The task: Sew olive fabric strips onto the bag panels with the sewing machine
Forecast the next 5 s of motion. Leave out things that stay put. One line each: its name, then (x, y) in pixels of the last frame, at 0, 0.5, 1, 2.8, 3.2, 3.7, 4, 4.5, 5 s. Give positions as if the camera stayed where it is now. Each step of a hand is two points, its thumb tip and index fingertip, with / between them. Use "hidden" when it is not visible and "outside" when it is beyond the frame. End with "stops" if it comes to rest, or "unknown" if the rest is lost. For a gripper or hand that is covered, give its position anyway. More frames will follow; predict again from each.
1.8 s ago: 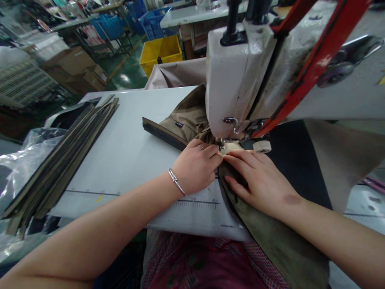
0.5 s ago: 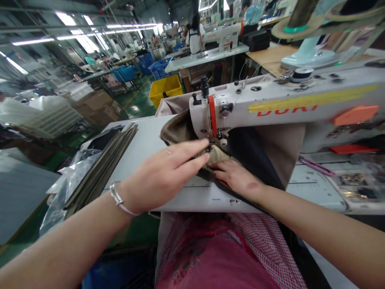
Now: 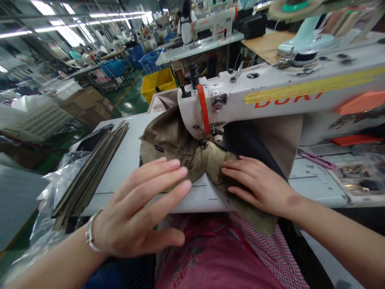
olive, black and beige bag panel: (226, 161) (232, 157) (245, 175) (231, 166) (227, 170) (228, 163) (219, 161) (222, 163) (227, 161)
left hand: (188, 234)/(206, 200) (214, 168)/(219, 165) (232, 168)/(230, 161) (223, 165)/(231, 163) (224, 168)/(228, 167) (203, 195)/(212, 170) (161, 204)/(168, 171) (193, 194)/(189, 156) (197, 188)/(207, 179)

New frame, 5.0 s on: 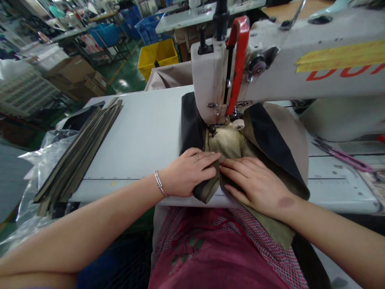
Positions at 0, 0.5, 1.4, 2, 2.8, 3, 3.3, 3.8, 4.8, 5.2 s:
olive, black and beige bag panel: (241, 153) (242, 151) (239, 153) (239, 149) (236, 142) (235, 140) (234, 142) (237, 145) (232, 147) (231, 143)
left hand: (202, 181)/(214, 172) (207, 150)/(211, 149) (213, 179)/(216, 170) (210, 190)/(218, 172) (208, 167)/(217, 155) (203, 167)/(216, 151) (193, 157)/(198, 147) (198, 154)/(210, 148) (204, 179)/(221, 167) (204, 171)/(219, 161)
right hand: (228, 187)/(219, 171) (226, 192)/(217, 175) (224, 193)/(222, 178) (225, 192)/(219, 174) (221, 170)/(217, 157) (221, 170)/(217, 153) (282, 190)/(252, 166) (262, 194)/(232, 181) (252, 204)/(226, 191) (248, 197)/(225, 185)

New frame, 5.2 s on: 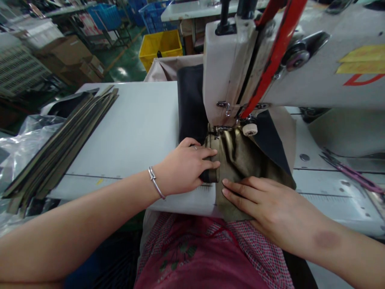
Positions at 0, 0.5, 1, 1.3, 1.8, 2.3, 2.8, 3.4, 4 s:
olive, black and beige bag panel: (235, 149) (232, 141) (232, 140) (226, 144) (221, 144) (208, 134) (206, 128) (198, 123) (203, 126)
left hand: (202, 177)/(220, 166) (205, 160)/(220, 153) (196, 149)/(203, 142) (213, 187)/(213, 185) (210, 184)/(214, 181) (212, 185)/(222, 175) (213, 183)/(223, 174) (216, 168)/(223, 160) (214, 166)/(218, 162)
right hand: (250, 209)/(224, 194) (239, 193)/(223, 178) (231, 191)/(222, 177) (231, 195)/(223, 183) (232, 197)/(226, 192) (231, 176)/(223, 167) (229, 171)/(220, 158) (227, 173)/(222, 149) (235, 171)/(226, 167)

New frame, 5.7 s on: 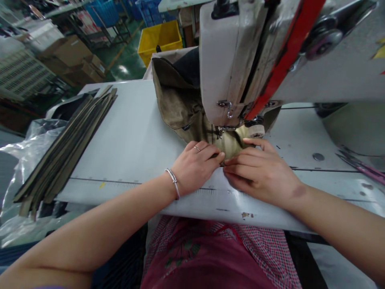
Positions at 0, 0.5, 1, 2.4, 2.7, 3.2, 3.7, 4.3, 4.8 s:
olive, black and beige bag panel: (196, 116) (199, 118) (197, 117) (185, 94) (185, 90) (179, 91) (123, 163) (163, 142) (168, 136)
left hand: (219, 165)/(224, 157) (216, 166)/(221, 165) (214, 171)/(222, 167) (213, 142)/(217, 143) (213, 141)/(217, 143) (179, 128)/(181, 129) (189, 166)/(196, 153) (188, 146)/(195, 132) unknown
right hand: (231, 174)/(227, 173) (233, 175)/(230, 174) (232, 178)/(227, 174) (229, 161)/(228, 148) (228, 161)/(228, 148) (229, 157)/(226, 147) (196, 193)/(191, 178) (330, 227)/(314, 212) outside

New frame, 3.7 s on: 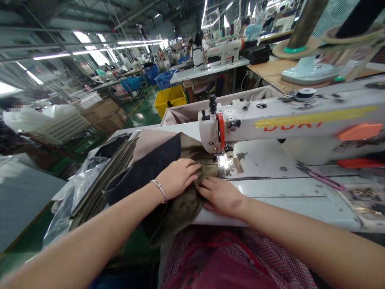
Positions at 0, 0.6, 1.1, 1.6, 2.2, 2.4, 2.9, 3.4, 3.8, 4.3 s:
olive, black and beige bag panel: (162, 177) (179, 166) (182, 162) (182, 162) (182, 162) (163, 183) (164, 181) (164, 176) stops
short narrow olive strip: hidden hidden hidden outside (235, 218) (205, 159) (203, 163) stops
left hand: (198, 181)/(201, 172) (195, 169)/(200, 159) unknown
right hand: (204, 203)/(199, 192) (287, 210)/(282, 205) outside outside (237, 219)/(246, 231) (230, 197)/(230, 198) (225, 174)/(222, 175) stops

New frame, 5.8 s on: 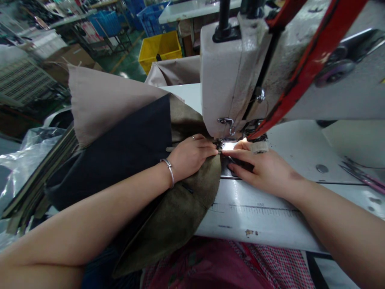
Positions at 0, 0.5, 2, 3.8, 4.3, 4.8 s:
olive, black and beige bag panel: (141, 161) (146, 157) (149, 164) (169, 237) outside (138, 253)
left hand: (213, 152)/(219, 153) (213, 151)/(219, 152) (156, 197)/(156, 176) (54, 284)/(95, 224) outside/(57, 260) outside
right hand: (234, 166)/(223, 155) (234, 165)/(224, 153) (232, 156)/(225, 153) (233, 171)/(230, 159) unknown

